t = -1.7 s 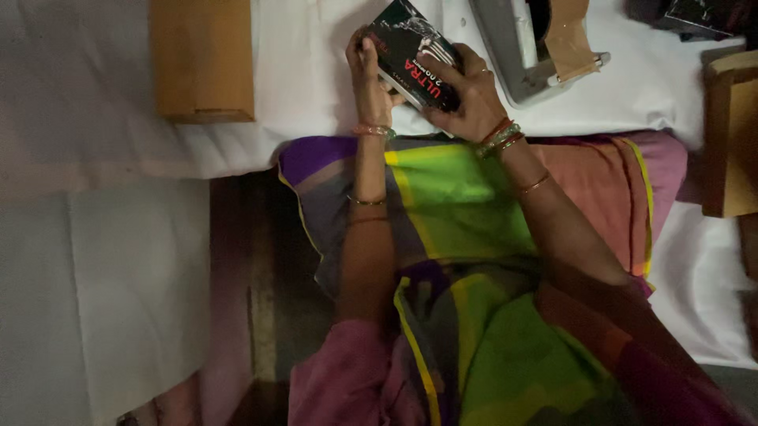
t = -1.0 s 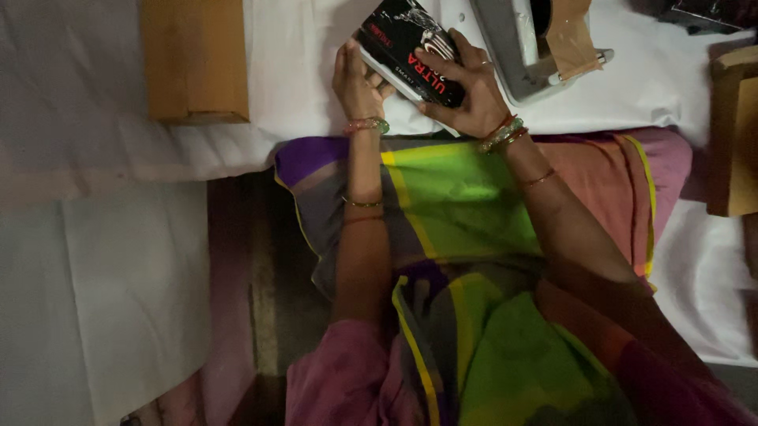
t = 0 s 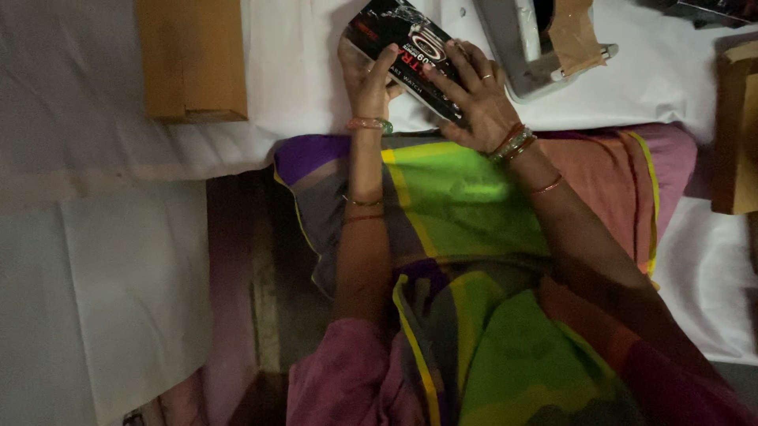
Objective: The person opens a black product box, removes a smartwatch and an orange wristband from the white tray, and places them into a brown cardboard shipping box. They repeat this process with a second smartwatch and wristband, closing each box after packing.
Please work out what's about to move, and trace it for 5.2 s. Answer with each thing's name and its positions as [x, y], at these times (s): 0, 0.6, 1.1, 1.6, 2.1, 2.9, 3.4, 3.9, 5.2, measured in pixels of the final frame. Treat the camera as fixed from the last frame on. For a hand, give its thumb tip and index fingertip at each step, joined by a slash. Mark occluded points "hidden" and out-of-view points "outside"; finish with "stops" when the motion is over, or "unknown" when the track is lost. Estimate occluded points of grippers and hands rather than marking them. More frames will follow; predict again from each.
black smartwatch box: [410, 59] [423, 50] [420, 55] [430, 31] [431, 29] [373, 31] [367, 35] outside [457, 33]
brown cardboard shipping box: hidden hidden hidden hidden hidden hidden [450, 24] [443, 53] [440, 38]
left hand: [395, 50]/[354, 23] [397, 52]/[367, 23] [405, 58]/[393, 46] [415, 61]/[406, 42] [407, 66]/[377, 32] [342, 68]/[314, 51] [328, 78]/[283, 42] [371, 39]/[359, 8] [375, 1]/outside
right hand: [438, 123]/[428, 68] [437, 119]/[435, 68] [432, 129]/[434, 71] [415, 103]/[438, 42] [482, 98]/[501, 66] unknown

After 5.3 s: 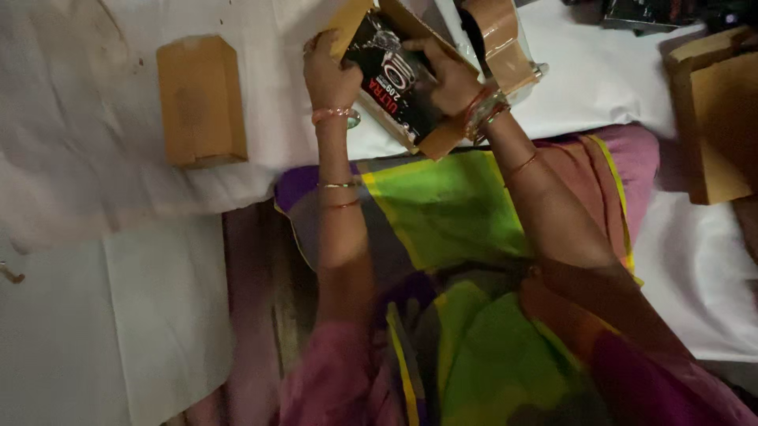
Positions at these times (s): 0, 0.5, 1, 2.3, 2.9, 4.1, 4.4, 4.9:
black smartwatch box: [393, 76] [386, 75] [380, 80] [388, 104] [388, 104] hidden hidden hidden
brown cardboard shipping box: [399, 78] [390, 77] [387, 79] [398, 85] [391, 81] stops
left hand: [345, 63]/[337, 34] [341, 71]/[331, 41] [345, 67]/[321, 35] [342, 81]/[344, 79] [343, 76]/[313, 45] [364, 76]/[332, 49] [360, 76]/[334, 53] [365, 68]/[336, 44]
right hand: [418, 81]/[410, 48] [432, 135]/[442, 100] [423, 108]/[425, 98] [460, 92]/[424, 64] [436, 83]/[419, 68] [407, 103]/[428, 82] [411, 106]/[416, 71] [401, 158]/[412, 78]

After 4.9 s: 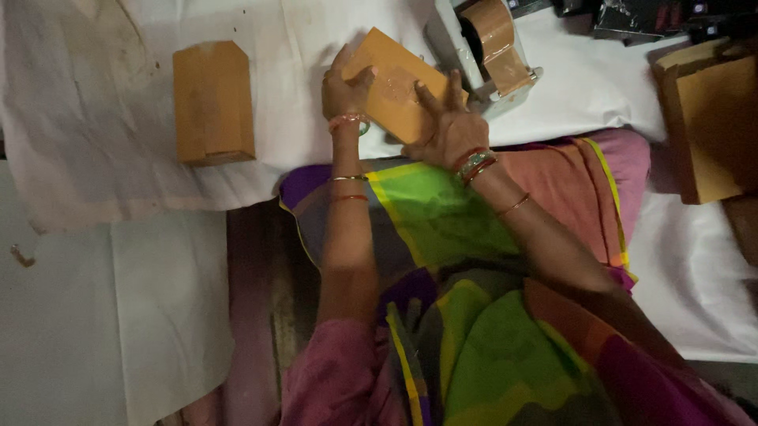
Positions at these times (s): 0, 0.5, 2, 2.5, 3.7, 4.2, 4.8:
brown cardboard shipping box: [398, 85] [381, 84] [377, 82] [378, 83] [365, 85] [374, 83] [373, 82]
strip of brown tape: hidden hidden [514, 96] [535, 93] [368, 81] hidden hidden
left hand: [374, 70]/[346, 47] [352, 95]/[318, 85] [419, 122]/[378, 53] [417, 124]/[367, 55] [360, 104]/[313, 55] [358, 79]/[332, 54] [356, 93]/[349, 64]
right hand: [407, 155]/[419, 78] [431, 117]/[397, 77] [534, 86]/[533, 89] [528, 93]/[534, 96] [377, 72]/[388, 23] [357, 118]/[356, 72] [380, 95]/[397, 61]

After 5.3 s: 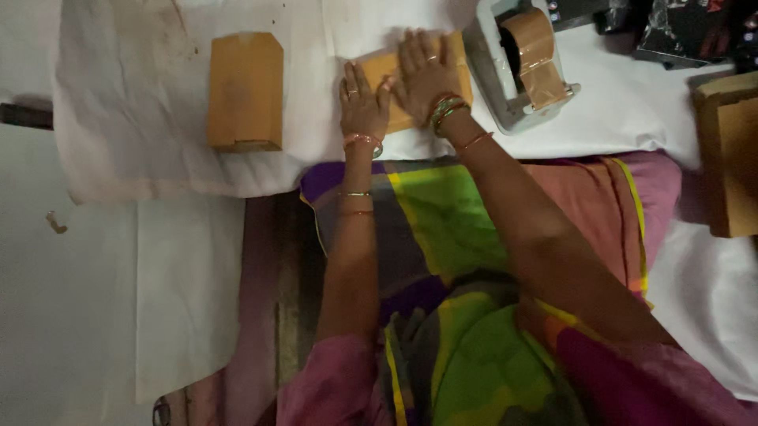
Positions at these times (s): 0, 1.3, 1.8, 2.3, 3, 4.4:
brown cardboard shipping box: [405, 80] [392, 72] [400, 73] [393, 79] [268, 62] [245, 96]
black smartwatch box: hidden hidden [694, 14] [694, 14] [694, 14] [718, 2]
left hand: [383, 85]/[351, 63] [353, 108]/[357, 97] [389, 69]/[353, 51] [372, 75]/[329, 78] [248, 106]/[244, 116] [411, 122]/[397, 108]
right hand: [389, 79]/[400, 40] [436, 86]/[431, 57] [384, 96]/[377, 53] [398, 61]/[444, 22] [447, 67]/[441, 68] [652, 36]/[738, 14]

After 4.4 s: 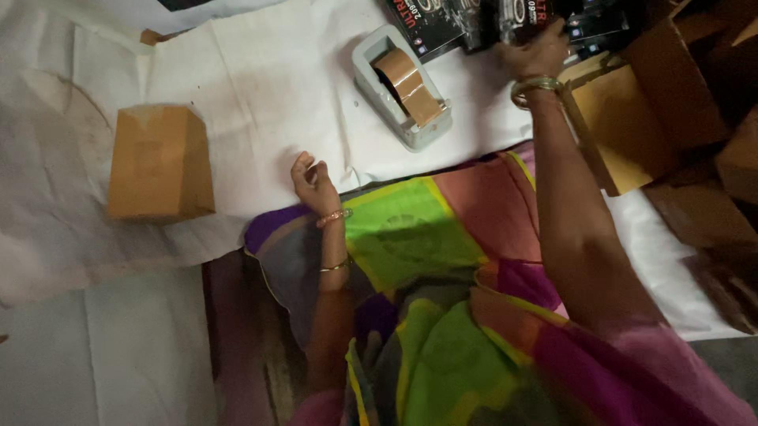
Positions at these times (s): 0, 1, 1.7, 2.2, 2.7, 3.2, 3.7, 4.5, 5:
black smartwatch box: [527, 17] [288, 151] [287, 150] [250, 151] [188, 164] stops
white plastic tray: hidden hidden hidden [320, 154] [284, 161] [307, 149] [325, 140] [318, 141] [289, 144]
smartwatch body: hidden hidden hidden [307, 132] [269, 143] [303, 120] [319, 111] [310, 115] [275, 119]
black ribbed wristband: hidden hidden hidden [349, 139] [314, 146] [339, 124] [355, 119] [357, 128] [326, 123]
white charging cable: hidden hidden hidden hidden hidden hidden hidden [342, 140] [313, 139]
white folded paper leaflet: hidden hidden hidden [341, 158] [308, 168] [334, 151] [351, 146] [372, 97] hidden
left hand: [322, 164]/[306, 154] [340, 162]/[337, 150] [339, 159]/[330, 148] [331, 161]/[318, 151] [302, 174]/[285, 166] [327, 161]/[316, 147] [341, 153]/[331, 139] [335, 154]/[322, 140] [312, 156]/[294, 144]
right hand: [501, 47]/[558, 18] [348, 175]/[351, 128] [351, 168]/[353, 125] [355, 138]/[353, 121] [375, 135]/[373, 109] [335, 147]/[339, 140] [352, 143]/[354, 125] [381, 77]/[384, 79] [368, 112]/[370, 97]

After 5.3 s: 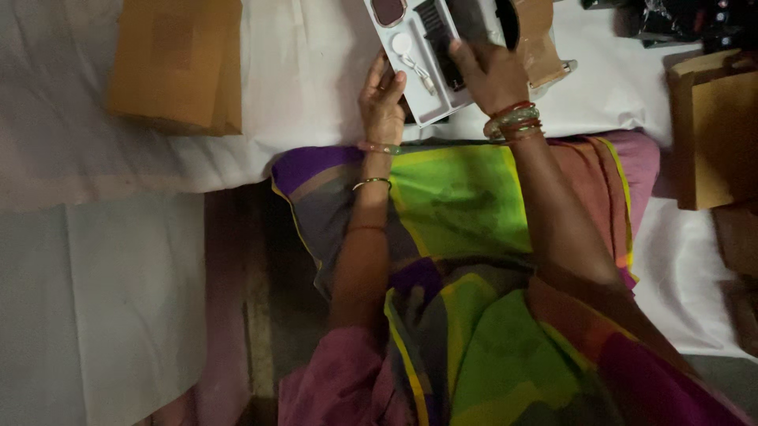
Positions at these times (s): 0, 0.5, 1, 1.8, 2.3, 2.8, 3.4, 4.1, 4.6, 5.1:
white plastic tray: [420, 56] [415, 32] [451, 19] [421, 51] [413, 52] stops
smartwatch body: [387, 9] hidden hidden [344, 24] [383, 27] [334, 21] [342, 20] [392, 13] [474, 15] [465, 31]
black ribbed wristband: [441, 45] [422, 52] [405, 58] [342, 87] [375, 89] [335, 84] [343, 86] [366, 83] [337, 86] [338, 79]
white charging cable: [412, 62] hidden hidden [372, 70] [403, 71] [468, 16] [400, 75] [400, 79] stops
left hand: [403, 76]/[386, 48] [402, 42]/[413, 14] [382, 28]/outside [307, 50]/[319, 13] [342, 47]/[362, 8] [300, 48]/[311, 6] [304, 43]/[319, 2] [336, 36]/[374, 14] [303, 50]/[339, 22] [298, 41]/[338, 28]
right hand: [460, 54]/[467, 53] [417, 90]/[433, 47] [425, 75]/[449, 17] [452, 88]/[454, 51] [417, 84]/[425, 72] [482, 41]/[481, 38] [427, 82]/[427, 79] [392, 25]/[405, 7] outside outside/[445, 4]

